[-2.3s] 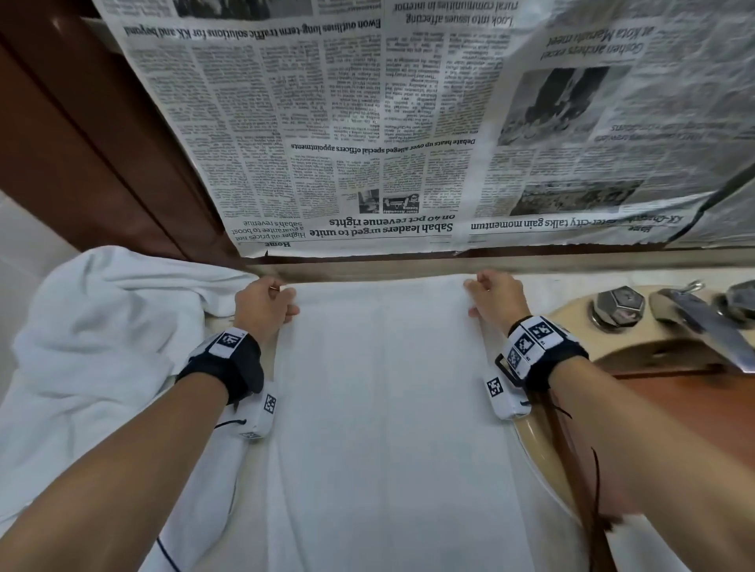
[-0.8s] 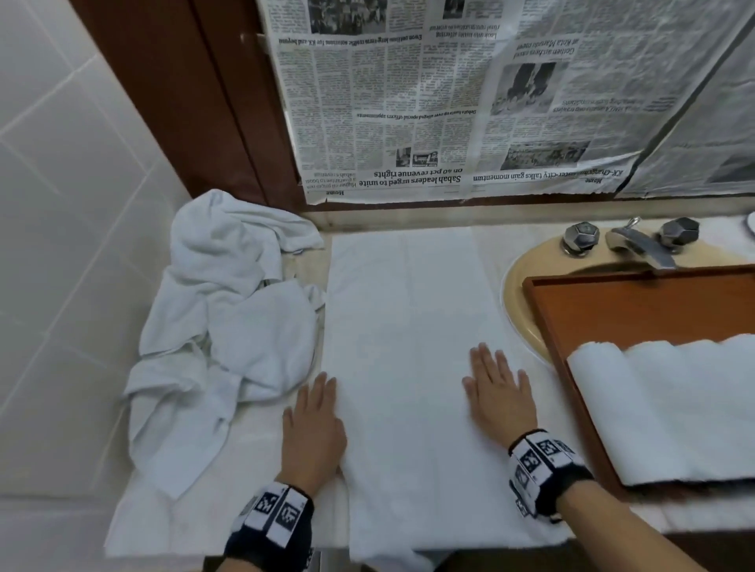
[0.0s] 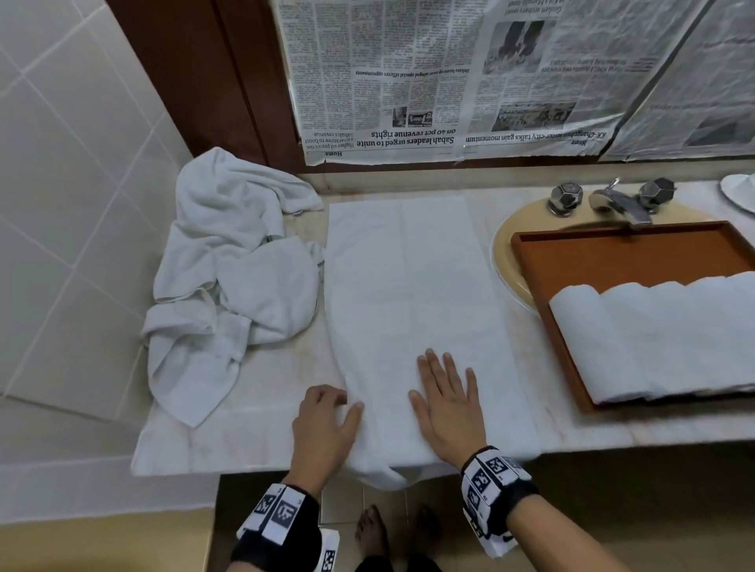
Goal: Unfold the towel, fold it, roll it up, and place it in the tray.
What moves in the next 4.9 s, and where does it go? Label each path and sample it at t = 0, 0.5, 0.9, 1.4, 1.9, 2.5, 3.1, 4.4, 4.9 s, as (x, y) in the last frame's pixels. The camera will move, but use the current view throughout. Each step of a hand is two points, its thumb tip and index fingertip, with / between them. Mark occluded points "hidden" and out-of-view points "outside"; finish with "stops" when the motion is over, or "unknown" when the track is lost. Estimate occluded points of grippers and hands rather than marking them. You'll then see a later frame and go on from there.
white hand towel: (410, 324) (409, 325) (410, 325) (411, 319) (412, 308) (404, 289) (418, 272) (432, 284) (424, 281)
left hand: (358, 404)/(349, 403) (327, 412)/(317, 403) (342, 410)/(328, 376) (377, 357)/(368, 337) (401, 298)/(392, 283) (372, 240)/(363, 225) (394, 210)/(385, 197) (481, 216)/(483, 221) (449, 199)/(456, 199)
right hand: (416, 393)/(422, 359) (434, 392)/(437, 357) (479, 381)/(491, 348) (450, 351)/(454, 332) (428, 307)/(427, 292) (436, 235)/(440, 219) (467, 228)/(475, 213) (498, 271)/(496, 277) (481, 245)/(483, 252)

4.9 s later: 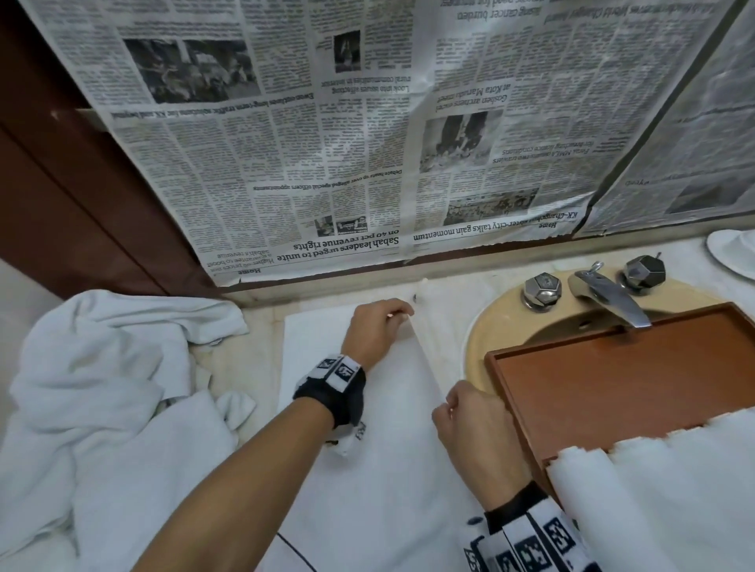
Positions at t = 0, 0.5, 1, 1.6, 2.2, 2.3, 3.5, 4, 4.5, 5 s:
white hand towel: (377, 454) (308, 386) (317, 412) (363, 465) (375, 483) (372, 486) (352, 516) (355, 517) (360, 505) (372, 499)
left hand: (402, 317)/(410, 316) (264, 355)/(275, 351) (263, 366)/(266, 357) (310, 363)/(308, 347) (311, 391)/(323, 384) (312, 393)/(321, 386) (300, 406)/(305, 401) (295, 438)/(306, 425) (320, 444)/(323, 408) (331, 499)/(318, 487)
right hand: (447, 403)/(451, 414) (295, 418)/(292, 422) (277, 452)/(294, 452) (387, 434)/(389, 396) (399, 538)/(410, 536) (397, 542)/(405, 548) outside (387, 520)/(402, 482) (375, 464)/(379, 412) (382, 554)/(393, 526)

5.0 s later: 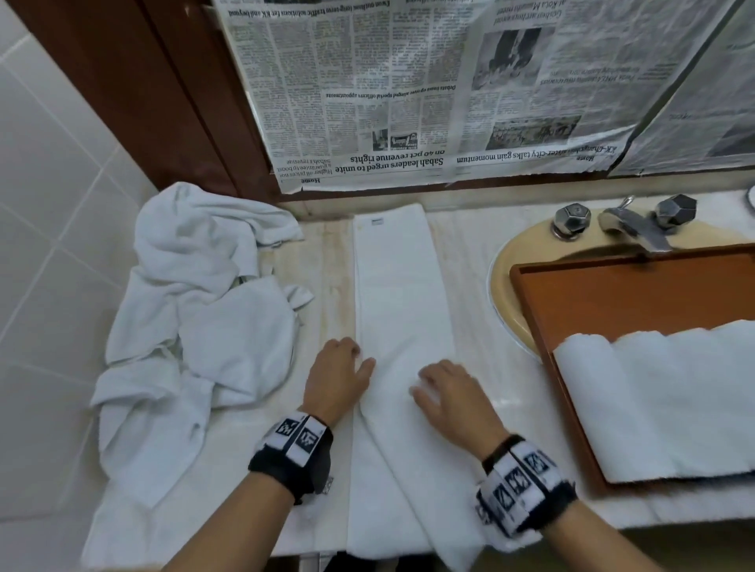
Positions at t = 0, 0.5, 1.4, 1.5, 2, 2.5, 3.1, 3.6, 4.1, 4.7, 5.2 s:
white hand towel: (403, 360) (405, 382) (404, 395) (406, 395) (405, 385) (410, 380) (411, 364) (414, 378) (410, 387) (407, 391) (407, 397)
left hand: (371, 357)/(359, 352) (365, 388)/(361, 389) (362, 414)/(362, 387) (370, 435)/(370, 402) (386, 416)/(370, 371) (390, 382)/(377, 350) (394, 387)/(381, 350) (417, 449)/(405, 442) (376, 483)/(378, 469) (363, 500)/(364, 502) (366, 500)/(371, 495)
right hand: (411, 389)/(419, 382) (390, 452)/(402, 469) (348, 560)/(344, 544) (384, 493)/(383, 462) (411, 410)/(424, 366) (425, 370)/(434, 341) (450, 410)/(457, 406) (461, 462)/(468, 459) (472, 500)/(479, 504) (471, 560)/(465, 556) outside/(433, 549)

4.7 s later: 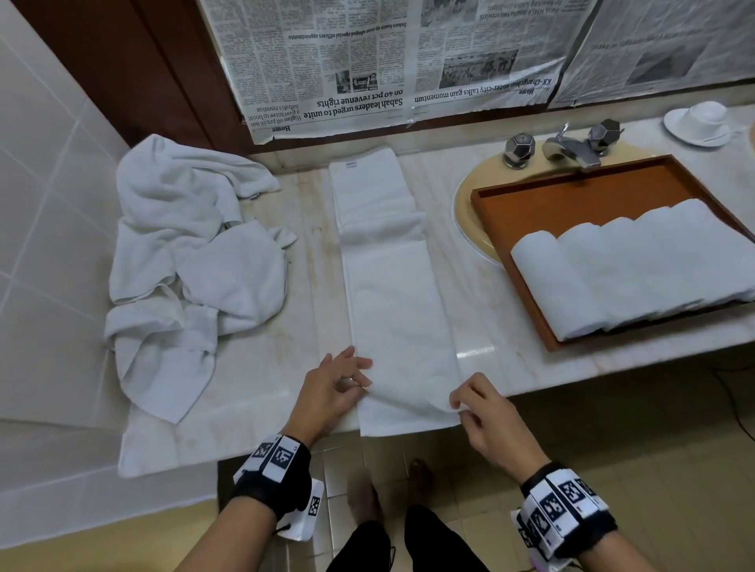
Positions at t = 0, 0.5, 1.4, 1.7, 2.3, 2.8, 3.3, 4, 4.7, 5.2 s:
white hand towel: (392, 295) (392, 299) (389, 286) (390, 264) (398, 274) (397, 270) (392, 268) (395, 272) (398, 274) (400, 281)
left hand: (364, 390)/(365, 387) (366, 387)/(371, 381) (401, 392)/(385, 356) (401, 331)/(379, 290) (408, 395)/(406, 367) (414, 381)/(401, 370) (410, 373)/(403, 359) (382, 366)/(381, 354) (390, 369)/(392, 363) (396, 374)/(394, 374)
right hand: (458, 417)/(453, 412) (439, 425)/(427, 413) (418, 338)/(422, 312) (416, 300)/(420, 272) (452, 396)/(444, 375) (450, 374)/(439, 351) (441, 361)/(439, 359) (449, 367)/(450, 365) (449, 358)/(444, 355) (455, 397)/(451, 378)

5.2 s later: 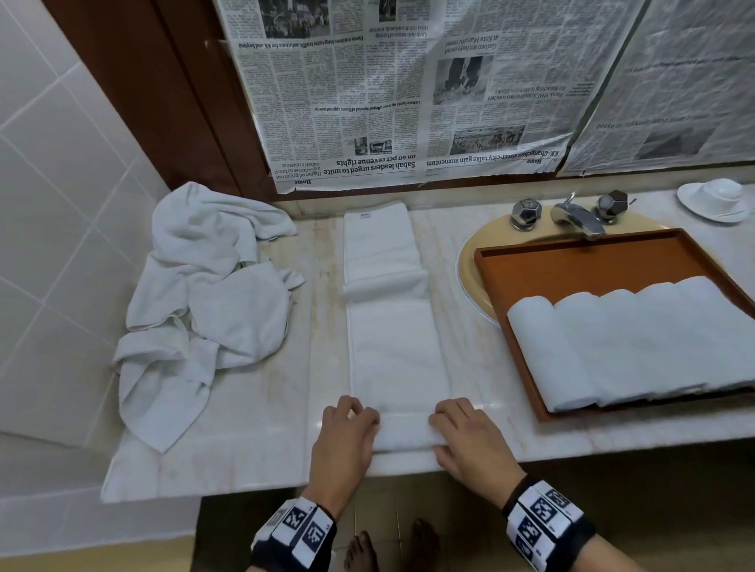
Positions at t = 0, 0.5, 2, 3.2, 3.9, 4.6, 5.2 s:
left hand: (379, 427)/(378, 427) (392, 445)/(392, 424) (398, 431)/(389, 403) (389, 411)/(385, 385) (397, 419)/(384, 381) (389, 392)/(382, 369) (397, 412)/(385, 372)
right hand: (437, 459)/(435, 438) (443, 425)/(435, 421) (430, 403)/(431, 395) (426, 388)/(422, 390) (419, 397)/(418, 378) (411, 392)/(411, 380) (404, 399)/(410, 376)

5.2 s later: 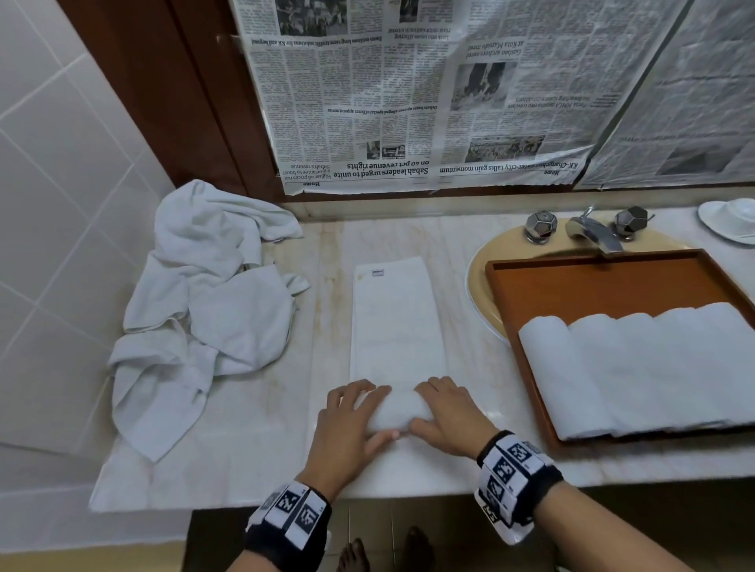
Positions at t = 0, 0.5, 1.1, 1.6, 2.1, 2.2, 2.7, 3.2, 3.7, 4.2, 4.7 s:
white hand towel: (396, 350) (396, 357) (399, 366) (401, 376) (403, 380) (403, 383) (405, 396) (404, 398) (402, 401) (400, 414) (406, 405)
left hand: (400, 433)/(388, 389) (399, 426)/(385, 388) (407, 422)/(394, 383) (402, 440)/(401, 397) (393, 433)/(394, 392) (393, 433)/(394, 392) (409, 445)/(398, 396) (407, 448)/(390, 388) (408, 429)/(390, 385) (410, 430)/(392, 398) (406, 408)/(388, 387)
right hand: (408, 419)/(414, 393) (408, 432)/(414, 403) (416, 445)/(420, 409) (416, 458)/(423, 415) (418, 440)/(422, 403) (419, 459)/(424, 414) (420, 433)/(418, 396) (408, 428)/(415, 400) (409, 430)/(415, 391) (420, 461)/(420, 405) (414, 404)/(424, 382)

